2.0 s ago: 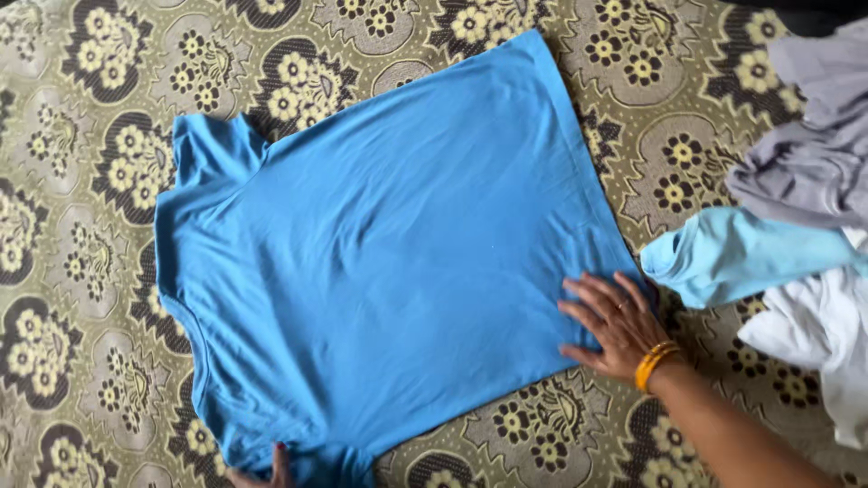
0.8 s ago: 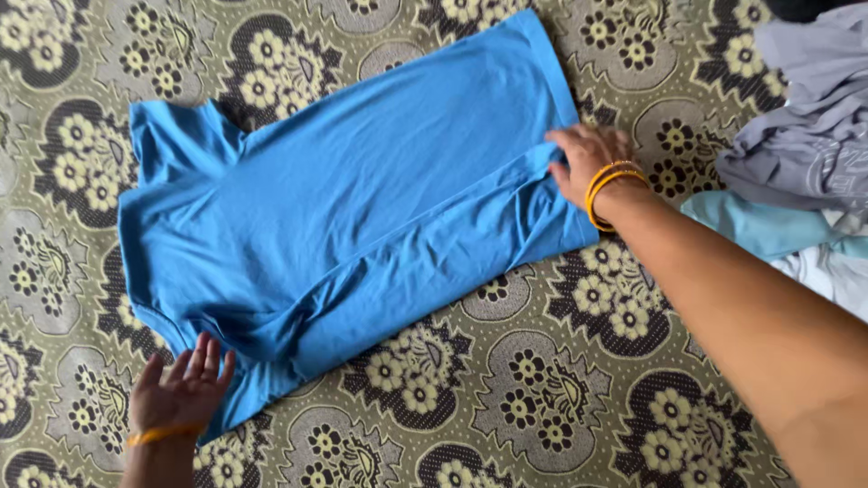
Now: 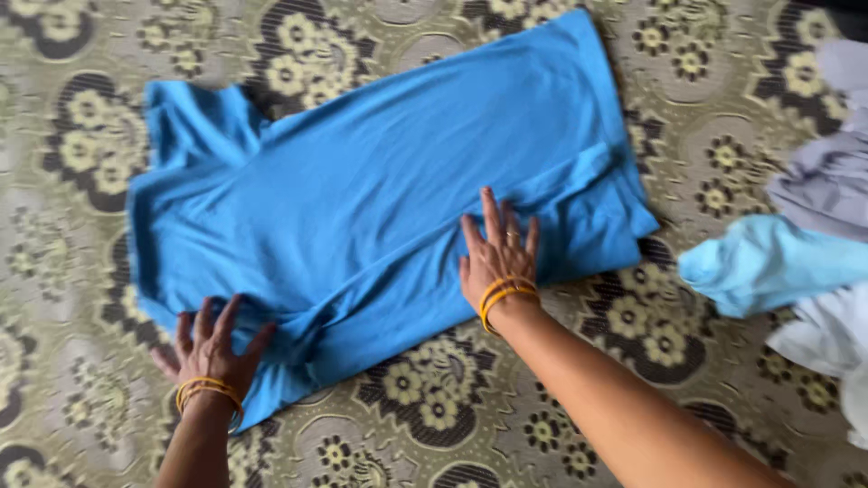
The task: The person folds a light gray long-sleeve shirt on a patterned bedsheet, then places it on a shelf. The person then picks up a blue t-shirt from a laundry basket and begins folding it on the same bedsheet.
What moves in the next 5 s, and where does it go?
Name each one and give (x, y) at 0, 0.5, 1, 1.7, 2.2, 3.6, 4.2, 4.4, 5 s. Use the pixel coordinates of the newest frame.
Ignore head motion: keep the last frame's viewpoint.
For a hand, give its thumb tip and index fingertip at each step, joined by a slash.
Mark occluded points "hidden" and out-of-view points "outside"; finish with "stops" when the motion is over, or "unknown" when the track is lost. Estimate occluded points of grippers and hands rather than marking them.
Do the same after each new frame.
blue t-shirt: (387, 210) (389, 224) (393, 231) (404, 239) (377, 246) (397, 225) (394, 215) (392, 209) (374, 219)
left hand: (275, 334)/(237, 300) (222, 373)/(220, 331) (163, 296)/(167, 282) (197, 438)/(204, 439) (312, 360)/(305, 330) (423, 319)/(406, 302) (360, 263)/(342, 260) (355, 259)/(336, 258) (424, 254)/(406, 226)
right hand: (465, 258)/(467, 211) (348, 358)/(328, 364) (288, 309)/(275, 295) (343, 397)/(329, 370) (511, 272)/(522, 251) (670, 214)/(676, 196) (659, 164)/(669, 171) (665, 156)/(681, 154) (626, 158)/(614, 136)

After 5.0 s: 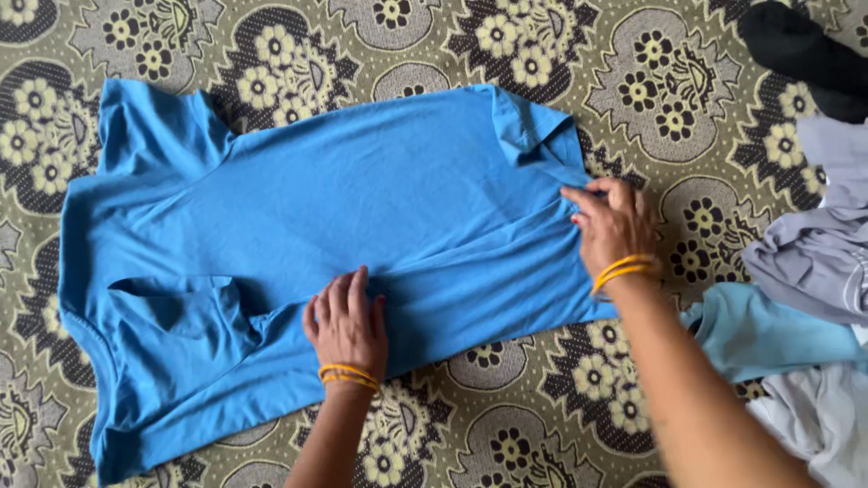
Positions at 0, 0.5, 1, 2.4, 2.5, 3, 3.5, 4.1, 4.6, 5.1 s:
blue t-shirt: (332, 258) (342, 252) (346, 254) (366, 255) (365, 256) (386, 250) (385, 292) (390, 296) (407, 296) (385, 297)
left hand: (378, 297)/(363, 269) (362, 288)/(352, 266) (375, 343)/(346, 294) (157, 162)/(86, 144) (159, 163)/(76, 143) (122, 160)/(116, 141) (138, 395)/(145, 380) (153, 304)/(147, 333) (124, 278)/(88, 268) (91, 294)/(83, 290)
right hand: (580, 219)/(569, 197) (582, 212)/(603, 190) (559, 288)/(585, 231) (512, 141)/(549, 66) (528, 134)/(553, 64) (566, 114)/(580, 86) (615, 236)/(605, 218) (507, 238)/(539, 192) (362, 253)/(363, 200) (361, 253)/(361, 199)

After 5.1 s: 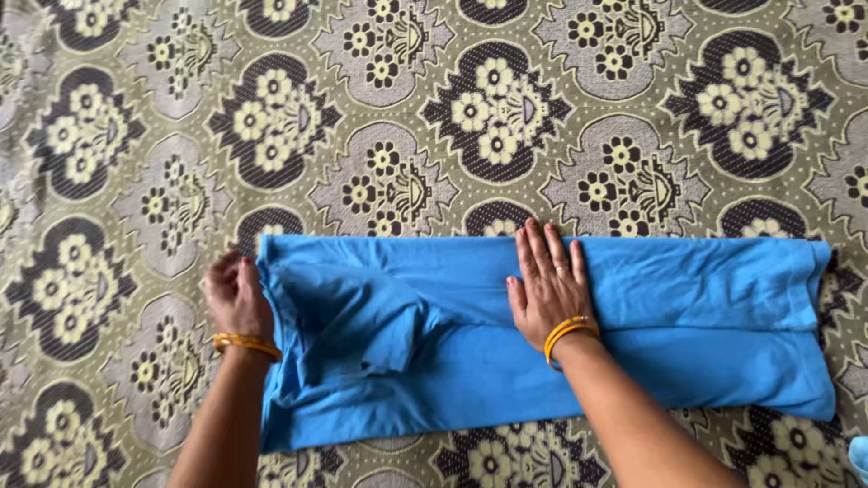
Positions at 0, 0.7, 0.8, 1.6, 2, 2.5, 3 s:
blue t-shirt: (536, 332) (535, 343) (531, 348) (550, 339) (550, 339) (553, 336) (466, 339)
left hand: (250, 260)/(242, 254) (325, 319)/(297, 310) (321, 310)/(297, 304) (377, 313)/(353, 270) (395, 315)/(354, 267) (481, 378)/(462, 342) (493, 335)/(498, 349)
right hand: (513, 280)/(527, 229) (398, 349)/(383, 335) (399, 349)/(386, 335) (437, 323)/(437, 273) (738, 277)/(780, 233) (747, 288)/(806, 278) (559, 331)/(572, 298)

